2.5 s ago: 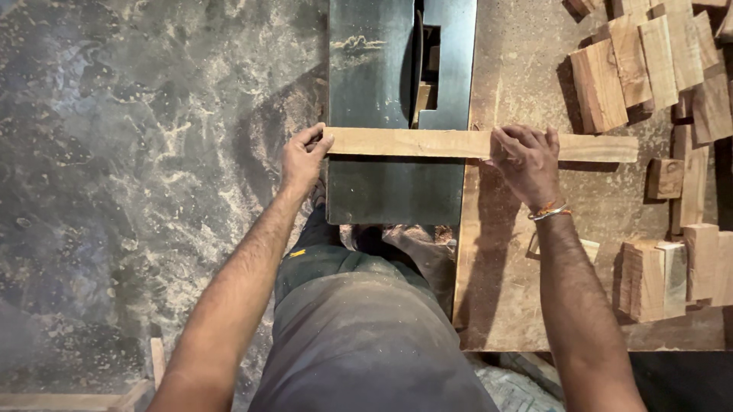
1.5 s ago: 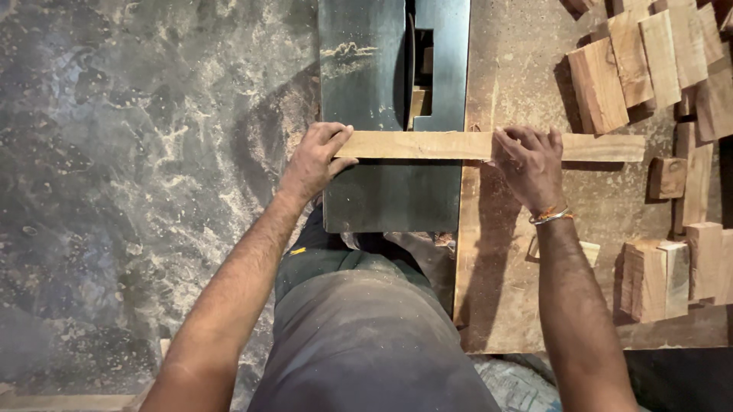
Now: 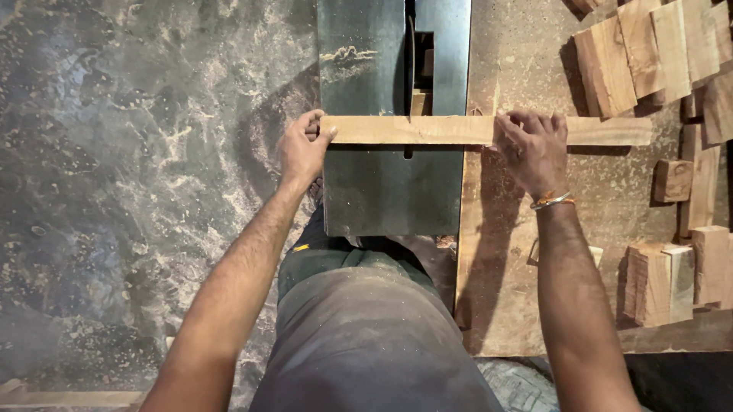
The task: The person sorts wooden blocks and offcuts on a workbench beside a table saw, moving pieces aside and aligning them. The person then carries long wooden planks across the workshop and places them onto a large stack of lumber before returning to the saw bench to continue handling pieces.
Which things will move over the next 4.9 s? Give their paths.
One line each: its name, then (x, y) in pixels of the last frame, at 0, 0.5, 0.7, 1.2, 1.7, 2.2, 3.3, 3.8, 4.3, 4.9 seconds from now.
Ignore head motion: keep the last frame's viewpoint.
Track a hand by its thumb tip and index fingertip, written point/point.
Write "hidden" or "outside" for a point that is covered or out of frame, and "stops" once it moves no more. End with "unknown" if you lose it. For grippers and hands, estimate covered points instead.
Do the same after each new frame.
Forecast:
wooden plank: (486, 130) (533, 106) (539, 112) (433, 218) (422, 218) (421, 221) (446, 142) (486, 107) (506, 186) (506, 186)
pale wooden block: hidden (362, 106) (360, 114) (365, 168) (349, 178) (352, 178) (370, 114) (368, 73) (329, 170) (340, 212)
short wooden block: hidden hidden hidden hidden hidden hidden hidden (371, 104) (344, 188) (651, 84)
left hand: (332, 132)/(319, 113) (333, 106)/(321, 89) (329, 117)/(320, 100) (308, 171)/(319, 168) (322, 197)/(308, 184) (322, 196)/(311, 186) (365, 163)/(365, 110) (367, 127)/(366, 67) (347, 211)/(312, 160) (351, 235)/(331, 203)
right hand: (501, 141)/(498, 118) (501, 105)/(503, 79) (513, 108)/(522, 79) (409, 230)/(404, 205) (352, 239)/(341, 199) (355, 224)/(345, 198) (459, 157)/(462, 126) (457, 116)/(463, 78) (450, 199)/(450, 194) (658, 106)/(671, 82)

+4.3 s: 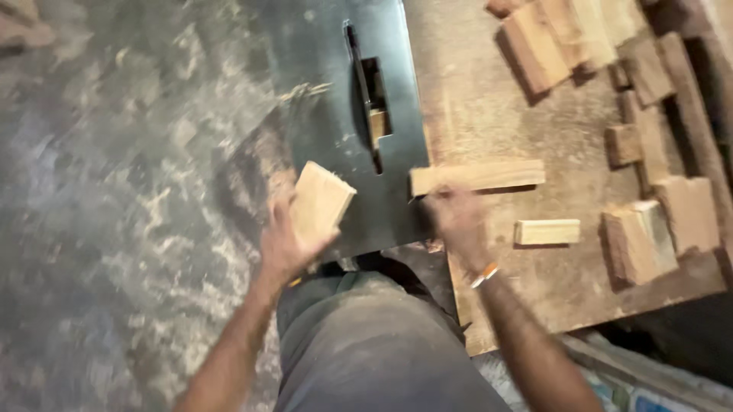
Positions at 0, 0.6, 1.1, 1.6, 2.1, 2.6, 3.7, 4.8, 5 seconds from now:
wooden plank: (478, 176) (478, 176) (479, 182) (385, 242) (369, 235) (370, 236) (376, 143) (462, 123) (462, 123)
pale wooden block: (309, 200) (328, 237) (346, 227) (335, 219) (331, 218) (331, 222) (330, 125) (322, 218) (336, 246)
short wooden block: (328, 214) (582, 66) (549, 44) stops
short wooden block: hidden hidden hidden hidden hidden hidden hidden (567, 73) (561, 32)
left hand: (334, 235)/(292, 194) (343, 256)/(318, 230) (344, 248)/(339, 219) (292, 241)/(289, 228) (312, 245)/(296, 236) (320, 258)/(295, 234) (338, 169)/(329, 122) (344, 239)/(308, 215) (355, 263)/(322, 242)
right hand: (428, 202)/(427, 198) (586, 82)/(592, 60) (478, 180)/(480, 148) (378, 265)/(366, 242) (351, 258)/(328, 236) (356, 257)/(332, 239) (404, 148)/(399, 120) (565, 101)/(578, 85) (555, 63)/(588, 30)

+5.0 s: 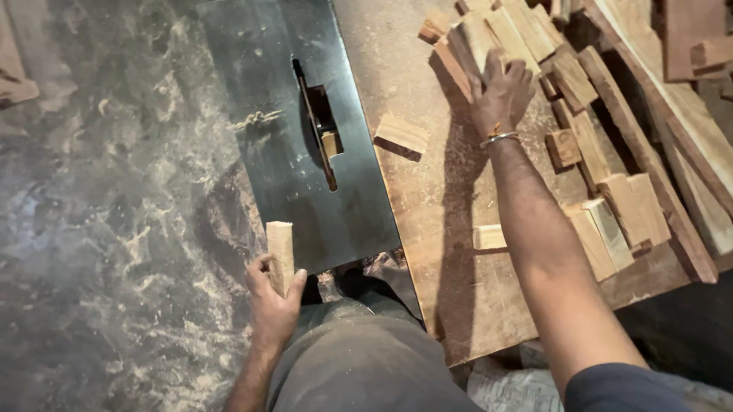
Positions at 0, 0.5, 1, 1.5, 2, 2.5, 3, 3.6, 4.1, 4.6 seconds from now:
wooden plank: (402, 134) (406, 150) (498, 253) hidden hidden hidden hidden hidden hidden hidden
pale wooden block: (279, 256) (285, 284) (315, 303) (388, 304) (464, 304) (456, 299) (345, 261) (293, 236) (285, 231) (285, 228)
short wooden block: (482, 48) (494, 66) stops
long rough-edged wooden plank: (648, 162) (648, 162) (648, 162) (648, 162) (632, 158) (728, 186) (558, 243) (405, 236) (397, 226) (394, 221)
left hand: (301, 273)/(267, 254) (304, 299)/(272, 283) (324, 321)/(307, 299) (392, 322)/(375, 298) (471, 320)/(449, 300) (464, 316)/(441, 297) (346, 279)/(338, 256) (303, 255)/(297, 219) (312, 267)/(296, 220) (308, 263)/(295, 218)
right hand: (475, 74)/(497, 43) (409, 165)/(409, 147) (511, 237)/(519, 230) (627, 257)/(627, 254) (649, 165)/(668, 161) outside (558, 281)/(553, 252) (378, 262)/(352, 237) (382, 247)/(356, 223) (386, 240)/(363, 214)

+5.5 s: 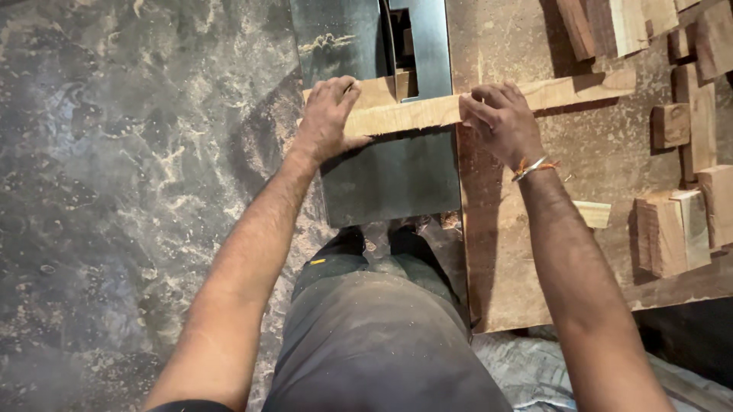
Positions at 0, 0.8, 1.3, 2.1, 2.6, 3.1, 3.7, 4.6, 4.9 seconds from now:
pale wooden block: (359, 94) (354, 70) (295, 121) (336, 181) (352, 134) (355, 102) (353, 77) (341, 151) (343, 161)
long rough-edged wooden plank: (472, 106) (471, 85) (551, 121) (557, 135) stops
short wooden block: hidden hidden (304, 143) (349, 206) (359, 160) (362, 127) (359, 105) (360, 198) (420, 204)
left hand: (366, 142)/(357, 86) (369, 117)/(361, 57) (314, 136)/(268, 98) (350, 231)/(352, 174) (336, 170)/(337, 132) (339, 137)/(340, 98) (336, 109)/(337, 71) (330, 198)/(323, 150) (332, 192)/(330, 164)
right hand: (469, 118)/(461, 99) (461, 92)/(451, 72) (503, 116)/(513, 95) (366, 222)/(361, 163) (356, 193)/(347, 155) (353, 161)/(347, 119) (343, 139)/(342, 92) (360, 222)/(359, 189) (428, 229)/(434, 213)

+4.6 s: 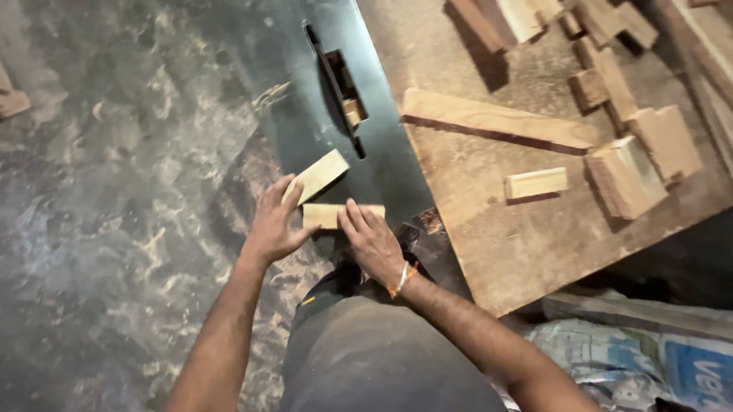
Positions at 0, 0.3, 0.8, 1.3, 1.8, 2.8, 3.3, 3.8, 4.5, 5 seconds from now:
pale wooden block: (315, 177) (319, 186) (350, 225) (354, 213) (347, 204) (338, 204) (327, 166) (319, 126) (293, 100) (337, 212)
long rough-edged wooden plank: (499, 120) (499, 120) (499, 120) (501, 127) (441, 199) (411, 214) (398, 161) (391, 125) (422, 94) (473, 162)
short wooden block: (344, 216) (399, 206) outside outside stops
short wooden block: hidden hidden hidden hidden hidden hidden hidden hidden (307, 121) (367, 218)
left hand: (315, 223)/(299, 180) (316, 217)/(308, 192) (350, 256)/(337, 233) (347, 245)/(338, 219) (322, 224)/(308, 195) (352, 244)/(325, 208) (342, 205)/(328, 164) (334, 168)/(319, 126) (317, 142)/(291, 98) (360, 225)/(322, 195)
right hand: (349, 237)/(340, 207) (412, 225)/(414, 209) outside (499, 145)/(509, 112) (451, 214)/(433, 191) (369, 230)/(344, 214) (418, 169)/(409, 144) (412, 126)/(398, 108) (407, 104)/(396, 88) (420, 218)/(416, 198)

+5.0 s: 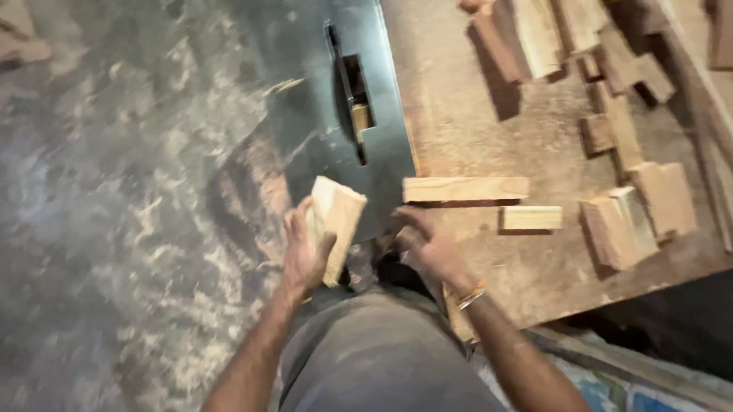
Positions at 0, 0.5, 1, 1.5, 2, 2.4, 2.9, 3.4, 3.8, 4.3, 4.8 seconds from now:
pale wooden block: (321, 217) (324, 222) (331, 234) (350, 199) (287, 222) (329, 212) (327, 206) (329, 206) (329, 208) (324, 176) (320, 127)
long rough-edged wooden plank: (465, 189) (465, 189) (465, 189) (451, 200) (400, 240) (371, 242) (360, 231) (358, 232) (363, 232) (360, 195) (353, 148)
short wooden block: (342, 232) (592, 115) (600, 28) hidden hidden hidden hidden hidden (556, 38) stops
left hand: (341, 234)/(309, 198) (341, 237)/(314, 209) (340, 249)/(319, 222) (345, 219)/(342, 185) (311, 218)/(308, 204) (334, 198)/(319, 185) (306, 235)/(287, 222) (303, 234)/(290, 223) (323, 249)/(308, 208) (324, 219)/(316, 176) (322, 172)/(312, 125)
right hand: (403, 236)/(403, 215) (586, 108)/(577, 101) (603, 24)/outside (448, 219)/(438, 190) (389, 255)/(376, 232) (358, 258)/(346, 238) (341, 248)/(328, 224) (341, 248)/(327, 222) (345, 241)/(328, 219) (394, 201)/(393, 178) (385, 144)/(383, 124)

